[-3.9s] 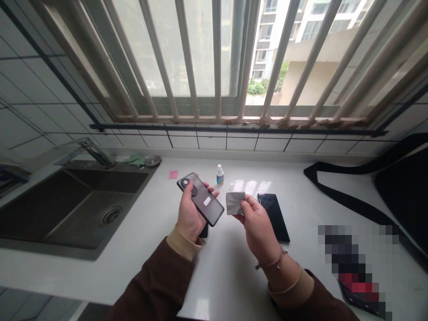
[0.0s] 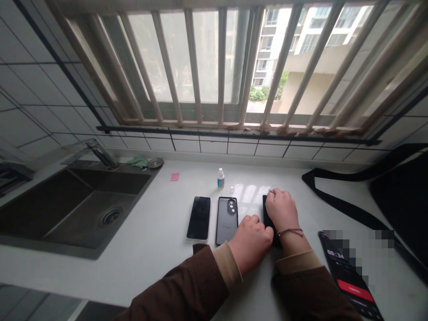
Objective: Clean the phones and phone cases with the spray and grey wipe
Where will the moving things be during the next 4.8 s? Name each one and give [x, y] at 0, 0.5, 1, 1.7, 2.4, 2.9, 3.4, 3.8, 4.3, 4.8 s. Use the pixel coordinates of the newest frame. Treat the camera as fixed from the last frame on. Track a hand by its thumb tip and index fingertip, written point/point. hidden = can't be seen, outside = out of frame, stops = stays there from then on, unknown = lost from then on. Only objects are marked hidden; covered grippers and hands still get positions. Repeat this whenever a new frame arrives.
grey wipe: [270, 193] [267, 200] [253, 197] [236, 192] [215, 219] [227, 192] [236, 190] [223, 201] [216, 214] [227, 198]
black smartphone: [271, 222] [270, 225] [256, 229] [237, 221] [217, 206] [230, 211] [232, 210] [220, 206] [213, 201] [217, 196]
left hand: [268, 236]/[265, 239] [272, 237]/[264, 216] unknown
right hand: [272, 194]/[270, 197] [272, 192]/[267, 201] [257, 191]/[253, 196] [243, 200]/[234, 189] [227, 233]/[208, 223] [226, 217]/[222, 193] [236, 206]/[232, 187] [225, 217]/[217, 202] [219, 230]/[207, 219] [229, 213]/[221, 197]

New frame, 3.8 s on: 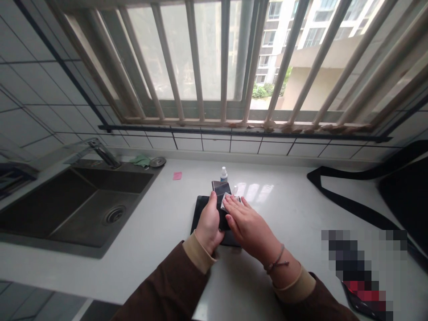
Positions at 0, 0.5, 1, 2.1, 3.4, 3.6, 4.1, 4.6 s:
grey wipe: [227, 201] [220, 215] [231, 198] [250, 194] [251, 198] [252, 197] [239, 203] [239, 212]
black smartphone: [223, 206] [216, 201] [220, 196] [247, 219] [237, 223] [236, 220] [226, 202] [213, 198]
left hand: [217, 192]/[233, 192] [204, 190]/[223, 187] [209, 189]/[221, 184] [239, 202]/[236, 216] [237, 200]/[240, 209] [235, 198]/[237, 209] [215, 189]/[216, 202] [193, 187]/[217, 184]
right hand: [229, 217]/[221, 202] [223, 231]/[210, 219] [233, 213]/[224, 197] [255, 194]/[251, 186] [247, 195]/[245, 192] [249, 193]/[247, 191] [236, 203]/[232, 207] [236, 206]/[230, 210]

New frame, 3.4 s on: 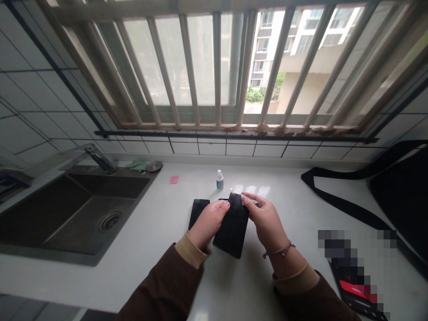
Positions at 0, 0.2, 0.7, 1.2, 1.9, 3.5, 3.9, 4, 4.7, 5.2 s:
translucent phone case with black rim: [223, 237] [223, 237] [223, 237] [223, 237] [223, 237] hidden hidden hidden [224, 225] [224, 225]
grey wipe: [245, 200] [246, 199] [233, 205] [233, 214] [233, 221] [246, 206] hidden hidden hidden hidden
black smartphone: [232, 226] [231, 223] [221, 204] [208, 201] [197, 206] [222, 223] [228, 226] [232, 226] [240, 219] [238, 223]
left hand: [232, 202]/[235, 212] [230, 200]/[232, 211] [210, 192]/[211, 205] [188, 191]/[212, 187] [200, 207]/[198, 193] [216, 191]/[241, 206] [220, 195]/[242, 212] [222, 197]/[239, 206] [222, 206]/[220, 210] [221, 212]/[222, 215]
right hand: [241, 197]/[240, 194] [243, 196]/[242, 193] [231, 206]/[227, 209] [230, 209]/[224, 212] [227, 209]/[223, 211] [244, 192]/[236, 203] [237, 198]/[232, 209] [237, 198]/[232, 207] [247, 194]/[241, 206] [244, 197]/[241, 211]

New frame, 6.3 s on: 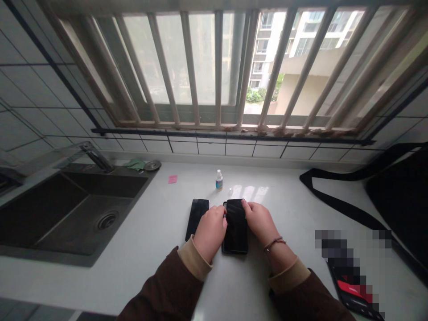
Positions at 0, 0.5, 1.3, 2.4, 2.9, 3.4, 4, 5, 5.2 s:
black smartphone: [235, 226] [235, 226] [236, 228] [236, 228] [231, 228] [229, 224] [226, 218] [225, 231] [225, 231]
left hand: [223, 217]/[228, 217] [222, 217]/[227, 216] [226, 214]/[227, 214] [244, 216]/[244, 222] unknown
right hand: [242, 200]/[241, 214] [243, 203]/[243, 205] [249, 198]/[256, 193] [249, 196]/[250, 188] [223, 218]/[231, 199] unknown

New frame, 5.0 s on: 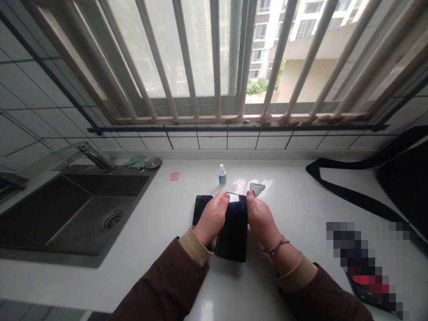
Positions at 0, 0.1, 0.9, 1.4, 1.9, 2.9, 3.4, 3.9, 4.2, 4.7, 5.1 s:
black smartphone: [232, 227] [232, 227] [232, 228] [232, 227] [233, 229] [229, 231] [213, 205] [214, 201] [216, 198] [222, 209] [235, 215]
left hand: [230, 194]/[235, 203] [230, 194]/[234, 204] [229, 195]/[232, 206] [228, 195]/[231, 207] [229, 195]/[231, 207] [229, 193]/[229, 206] [191, 182]/[202, 186] unknown
right hand: [247, 191]/[242, 212] [247, 192]/[242, 211] [246, 195]/[245, 214] [246, 196]/[246, 214] [246, 194]/[246, 215] [242, 195]/[245, 218] [228, 211]/[231, 238] [231, 205]/[235, 230] [216, 224]/[222, 239] [233, 200]/[227, 213] [235, 200]/[232, 200]

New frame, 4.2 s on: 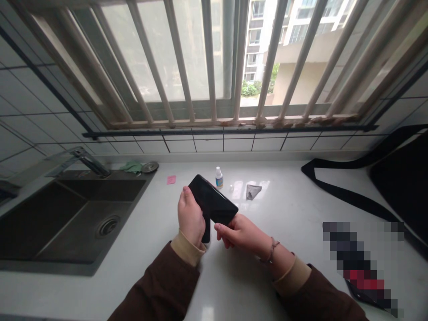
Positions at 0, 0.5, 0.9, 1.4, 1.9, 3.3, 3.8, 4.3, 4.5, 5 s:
black smartphone: [213, 202] [218, 212] [231, 217] [235, 221] [238, 225] [248, 243] stops
smartphone in pale clear case: [207, 233] [207, 233] [207, 233] [204, 220] [206, 218] [228, 220] [229, 228] stops
left hand: [186, 187]/[197, 187] [203, 187]/[210, 195] [213, 193]/[212, 194] [212, 210]/[202, 201] [213, 205]/[204, 199] [231, 202]/[227, 191] [220, 194]/[222, 210] [223, 195]/[219, 211] stops
right hand: [212, 227]/[219, 242] [229, 203]/[224, 216] [231, 203]/[229, 202] [236, 205]/[236, 196] [240, 208]/[243, 204] [240, 196]/[235, 208] [238, 197]/[231, 209] [238, 197]/[234, 211] stops

